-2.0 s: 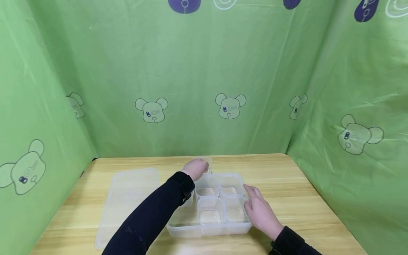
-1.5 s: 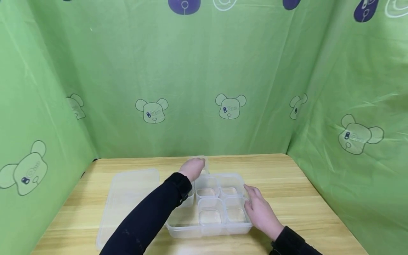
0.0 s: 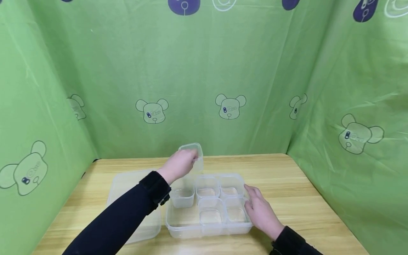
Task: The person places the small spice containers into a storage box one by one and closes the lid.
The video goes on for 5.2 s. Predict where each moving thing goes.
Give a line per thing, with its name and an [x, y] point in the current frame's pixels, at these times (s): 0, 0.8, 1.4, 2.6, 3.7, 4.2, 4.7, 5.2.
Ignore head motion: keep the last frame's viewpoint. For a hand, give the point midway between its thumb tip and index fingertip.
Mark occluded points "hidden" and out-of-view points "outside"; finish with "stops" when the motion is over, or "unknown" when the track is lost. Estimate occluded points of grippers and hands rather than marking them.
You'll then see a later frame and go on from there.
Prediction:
small clear spice container: [191, 157] [189, 160] [187, 165] [183, 179] [182, 196] [183, 202] [182, 204] [182, 207]
left hand: [204, 160] [200, 164] [198, 169] [194, 184] [196, 204] [197, 210] [197, 212] [196, 214]

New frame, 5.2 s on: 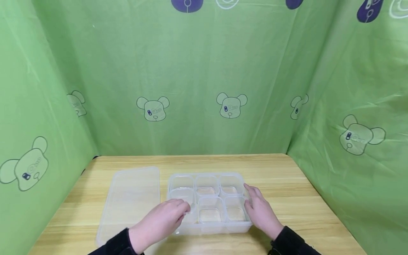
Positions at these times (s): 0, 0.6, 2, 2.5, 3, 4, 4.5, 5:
left hand: [196, 212] [197, 215] [195, 216] [179, 207] [146, 200] [115, 206] stops

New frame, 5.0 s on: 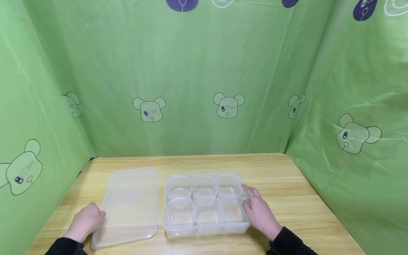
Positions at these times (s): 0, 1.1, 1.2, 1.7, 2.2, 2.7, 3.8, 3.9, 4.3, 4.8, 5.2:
translucent storage box lid: [128, 205] [134, 194] [135, 194] [135, 188] [140, 181] [155, 163] [196, 187] [196, 188] [197, 194] [198, 199] [198, 199]
left hand: [110, 211] [122, 184] [124, 183] [130, 175] [139, 171] [150, 167] [189, 200] [190, 202] [191, 210] [195, 221] [189, 216]

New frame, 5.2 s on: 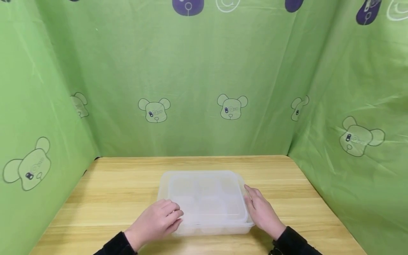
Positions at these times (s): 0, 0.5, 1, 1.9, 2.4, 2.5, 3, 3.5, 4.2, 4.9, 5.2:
translucent storage box lid: [202, 198] [202, 197] [201, 197] [205, 196] [210, 196] stops
left hand: [193, 215] [179, 196] [169, 191] [173, 195] [178, 195] [179, 196] [178, 197] [178, 197] [179, 193] [180, 179] [179, 182]
right hand: [254, 188] [253, 187] [249, 190] [253, 189] [258, 189] [259, 189] [258, 191] [258, 191] [258, 190] [252, 177] [253, 180]

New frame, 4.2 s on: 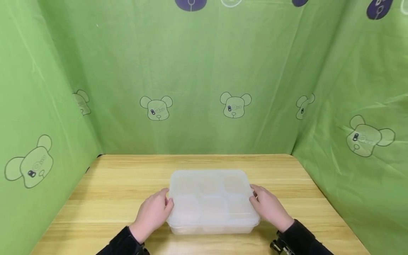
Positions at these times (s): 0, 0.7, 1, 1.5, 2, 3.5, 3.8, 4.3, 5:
left hand: [181, 192] [182, 178] [181, 181] [181, 188] stops
right hand: [261, 189] [255, 176] [256, 179] [257, 183] stops

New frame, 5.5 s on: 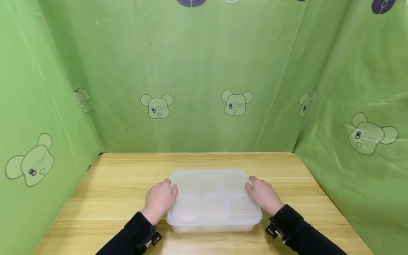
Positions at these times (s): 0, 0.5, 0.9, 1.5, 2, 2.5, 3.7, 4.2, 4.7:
left hand: [183, 184] [182, 182] [181, 182] [185, 188] [185, 185] [184, 185] [184, 187] [181, 192] [180, 211]
right hand: [258, 180] [256, 178] [255, 181] [256, 181] [257, 180] [257, 180] [256, 180] [255, 181] [250, 171]

